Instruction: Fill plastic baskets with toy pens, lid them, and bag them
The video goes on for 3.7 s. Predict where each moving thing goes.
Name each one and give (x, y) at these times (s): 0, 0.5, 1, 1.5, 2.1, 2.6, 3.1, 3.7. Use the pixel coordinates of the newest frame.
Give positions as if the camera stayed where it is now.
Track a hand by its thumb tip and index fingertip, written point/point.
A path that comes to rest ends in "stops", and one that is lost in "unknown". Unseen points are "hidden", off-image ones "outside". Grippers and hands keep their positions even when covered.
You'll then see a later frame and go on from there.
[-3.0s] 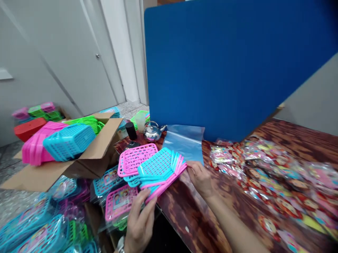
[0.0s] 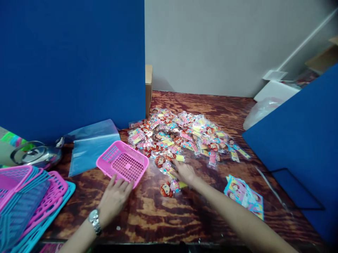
pink plastic basket: (123, 164) (105, 167) stops
yellow toy pen packet: (174, 187) (178, 209) (181, 209) (180, 195) (179, 173) (182, 187) (171, 185) (175, 183)
yellow toy pen packet: (168, 168) (165, 182) (165, 188) (166, 184) (163, 167) (168, 179) hidden hidden
left hand: (124, 189)/(134, 183) (165, 219)/(171, 211) (176, 218)/(173, 208) (170, 189)/(172, 186) (174, 188)/(165, 175) (179, 214)/(179, 208) (154, 187)/(156, 176) (149, 182)/(152, 173)
right hand: (174, 170)/(172, 159) (162, 184)/(158, 188) (175, 193)/(178, 197) (169, 183)/(168, 181) (174, 174)/(175, 172) (173, 173)/(174, 173) (169, 188)/(167, 182) (166, 185)/(162, 184)

